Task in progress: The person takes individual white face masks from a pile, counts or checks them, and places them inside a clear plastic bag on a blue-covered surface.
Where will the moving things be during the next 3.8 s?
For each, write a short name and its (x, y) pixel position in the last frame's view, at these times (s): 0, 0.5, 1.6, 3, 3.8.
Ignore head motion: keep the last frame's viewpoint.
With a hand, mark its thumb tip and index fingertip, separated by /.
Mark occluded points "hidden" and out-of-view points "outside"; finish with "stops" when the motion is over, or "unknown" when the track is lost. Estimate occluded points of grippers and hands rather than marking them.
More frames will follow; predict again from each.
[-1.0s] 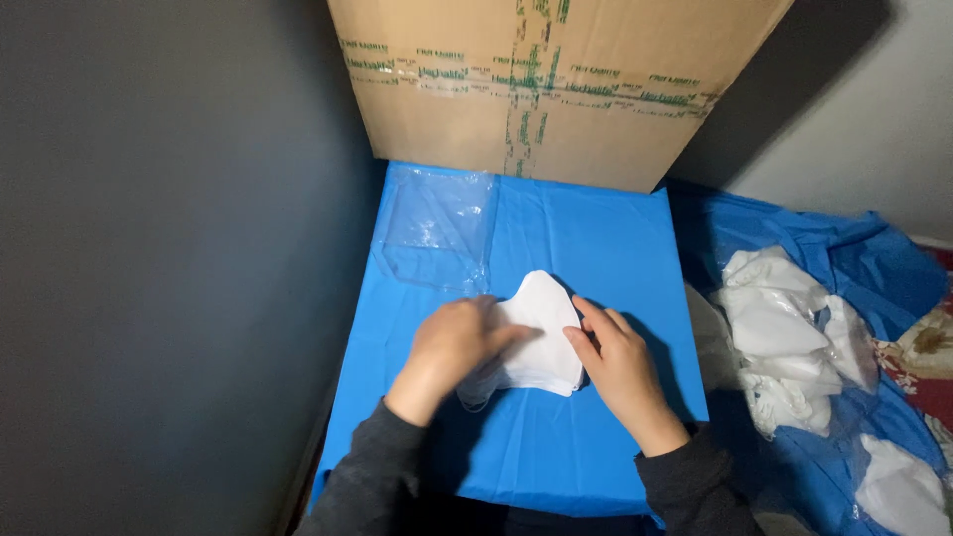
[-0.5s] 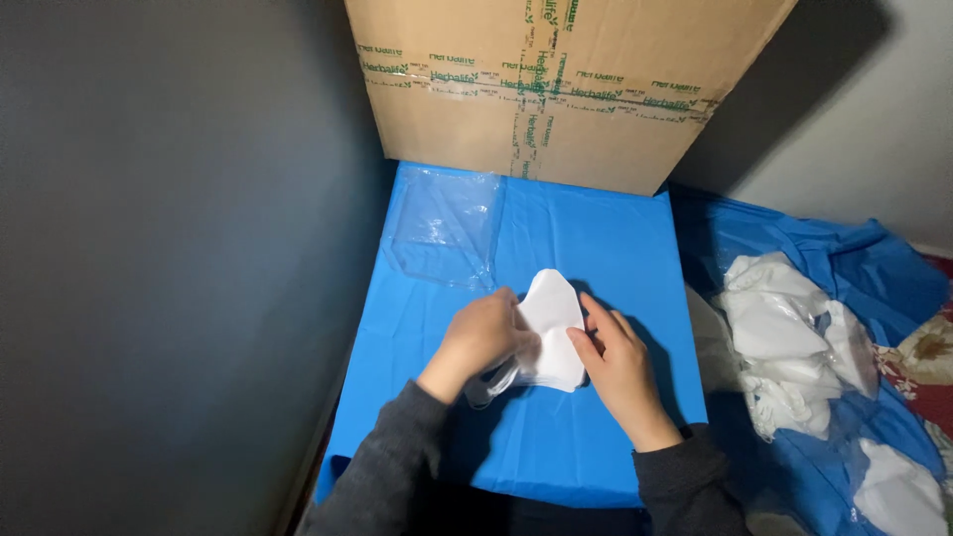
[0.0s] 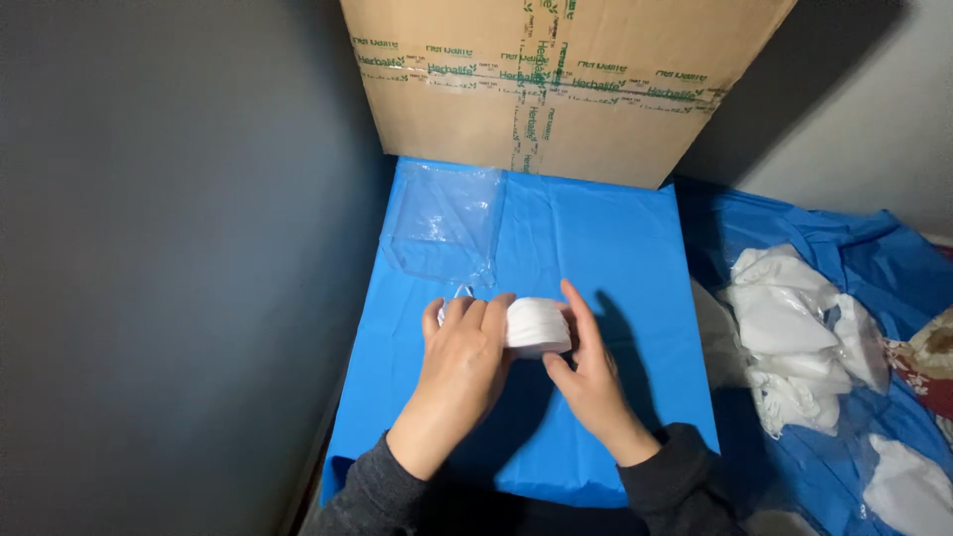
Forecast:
stack of white face masks: (521, 326) (525, 320) (530, 392) (498, 338) (484, 335)
clear plastic bag: (444, 223) (444, 223) (444, 223) (507, 250) (497, 252)
left hand: (512, 342)/(513, 298) (517, 332)/(503, 330) (404, 238)/(404, 211) (455, 294)/(469, 284) (474, 304)/(469, 301)
right hand: (549, 353)/(565, 284) (536, 349)/(549, 290) (559, 404)/(581, 337) (529, 330)/(517, 310) (534, 333)/(489, 304)

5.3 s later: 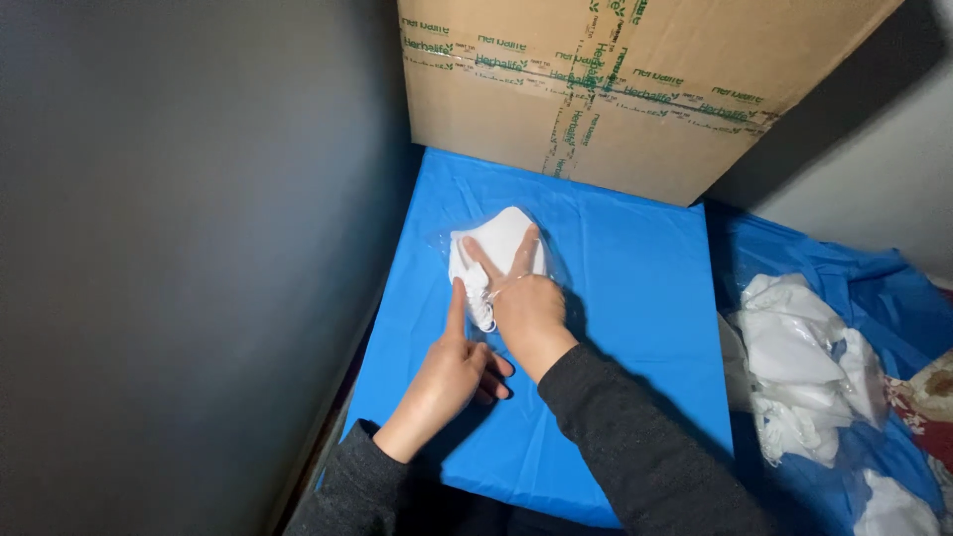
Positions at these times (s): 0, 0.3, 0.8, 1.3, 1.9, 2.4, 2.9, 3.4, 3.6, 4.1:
stack of white face masks: (497, 256) (490, 256) (489, 255) (494, 258) (503, 265) (512, 272) (519, 274) (518, 276) (515, 274) (517, 282)
clear plastic bag: (499, 264) (490, 265) (488, 264) (492, 269) (502, 275) (509, 286) (517, 287) (516, 278) (514, 277) (517, 285)
left hand: (481, 348)/(454, 287) (448, 347)/(445, 296) (489, 309)/(444, 256) (462, 319)/(468, 264) (470, 298)/(477, 270) (475, 322)/(487, 294) (473, 325)/(474, 323) (488, 312)/(468, 314) (484, 306)/(467, 305) (486, 316)/(459, 305)
right hand: (511, 286)/(466, 243) (517, 321)/(495, 273) (507, 318)/(498, 274) (500, 354)/(489, 320) (525, 381)/(498, 344) (556, 377)/(533, 347) (565, 359)/(553, 345) (559, 311)/(556, 312) (555, 311)/(553, 311) (556, 320)/(567, 305)

